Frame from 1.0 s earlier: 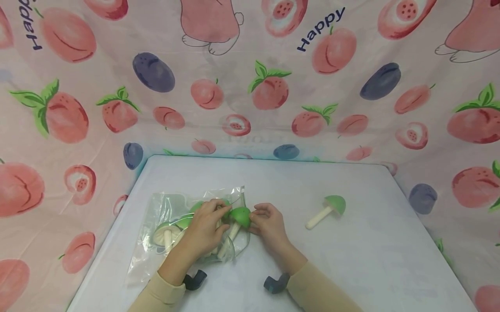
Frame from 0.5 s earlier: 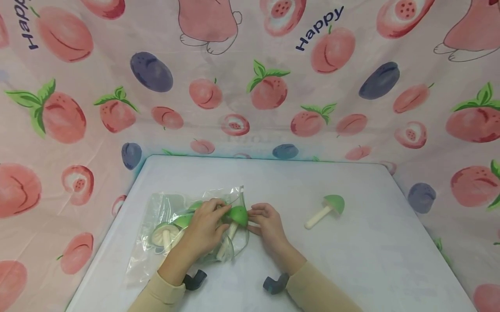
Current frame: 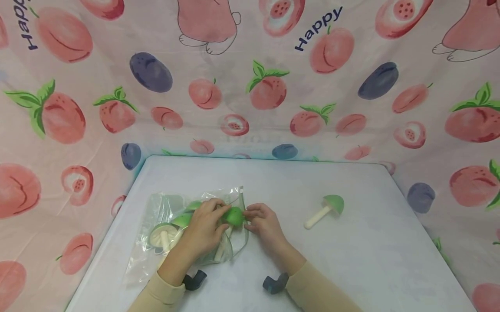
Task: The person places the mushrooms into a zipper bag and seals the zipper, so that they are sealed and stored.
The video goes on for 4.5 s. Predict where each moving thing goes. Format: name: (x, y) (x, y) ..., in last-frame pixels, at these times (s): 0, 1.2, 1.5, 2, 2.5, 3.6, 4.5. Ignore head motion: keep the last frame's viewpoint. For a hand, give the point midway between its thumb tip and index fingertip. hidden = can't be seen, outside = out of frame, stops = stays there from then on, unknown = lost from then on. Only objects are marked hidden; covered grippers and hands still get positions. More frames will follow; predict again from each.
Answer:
green-capped toy mushroom: (230, 226) (225, 227) (224, 227) (223, 228) (220, 229) (218, 230) (215, 234)
right hand: (250, 216) (246, 215) (246, 216) (244, 217) (241, 219) (241, 219) (237, 224)

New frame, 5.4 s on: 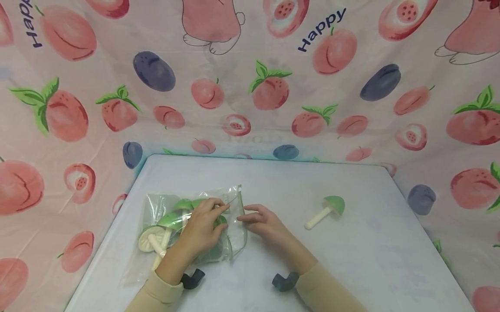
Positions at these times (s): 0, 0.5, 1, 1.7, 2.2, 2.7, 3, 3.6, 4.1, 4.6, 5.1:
right hand: (248, 216) (257, 210) (269, 207) (290, 203) (308, 199) (323, 199) (330, 198) (341, 200) (343, 202) (343, 203) (339, 201)

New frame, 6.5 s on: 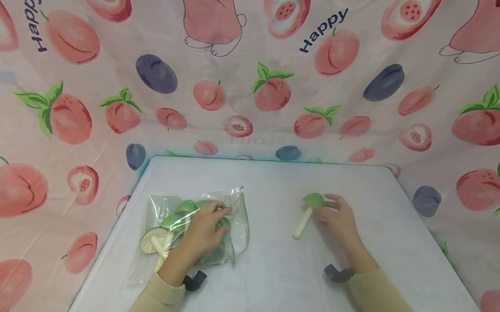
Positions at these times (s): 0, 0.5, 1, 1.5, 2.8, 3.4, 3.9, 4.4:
green-capped toy mushroom: (309, 212) (295, 214) (278, 214) (265, 217) (243, 220) (238, 221) (236, 222) (233, 222)
right hand: (321, 199) (306, 199) (290, 198) (277, 201) (253, 206) (246, 208) stops

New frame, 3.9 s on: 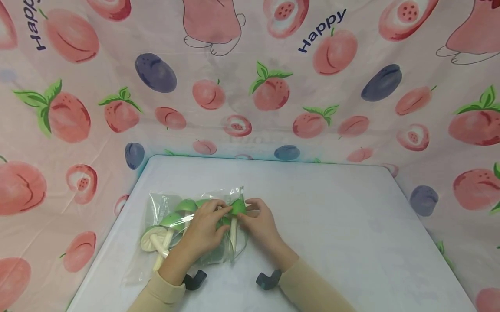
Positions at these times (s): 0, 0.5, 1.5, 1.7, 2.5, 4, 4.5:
right hand: (242, 208) (243, 208) (242, 212) (241, 213) (241, 213) (252, 224) (254, 230)

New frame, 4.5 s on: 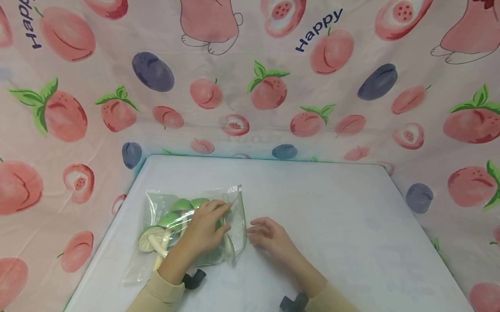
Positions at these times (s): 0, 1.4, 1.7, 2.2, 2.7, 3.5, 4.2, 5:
left hand: (233, 215) (235, 211) (234, 210) (232, 208) (233, 205) (236, 188) (238, 177) (240, 175)
right hand: (252, 229) (247, 249) (248, 249) (252, 246) (254, 245) stops

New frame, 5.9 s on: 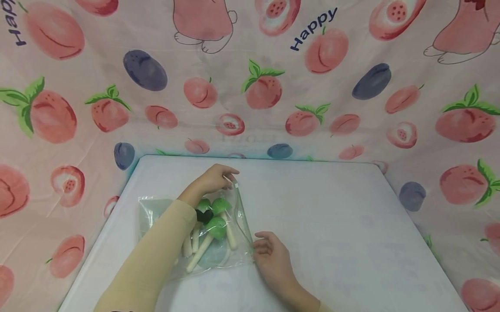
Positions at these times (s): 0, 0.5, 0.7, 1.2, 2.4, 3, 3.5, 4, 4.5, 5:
clear zipper bag: (192, 233) (192, 234) (193, 234) (194, 234) (197, 235) (199, 235) (201, 236) stops
green-capped toy mushroom: (209, 238) (209, 240) (209, 240) (210, 240) (214, 242) (215, 241) (216, 243) (218, 246) stops
green-capped toy mushroom: (226, 221) (227, 221) (226, 221) (227, 222) (230, 222) (232, 221) (234, 224) (236, 226) (238, 229) (239, 231)
left hand: (236, 178) (234, 179) (233, 179) (229, 178) (233, 177) (237, 179) (241, 182) (245, 185) (248, 188) (250, 190)
right hand: (256, 243) (256, 245) (256, 246) (256, 247) (263, 246) (265, 231) (264, 217) (260, 203) (255, 197) (253, 195)

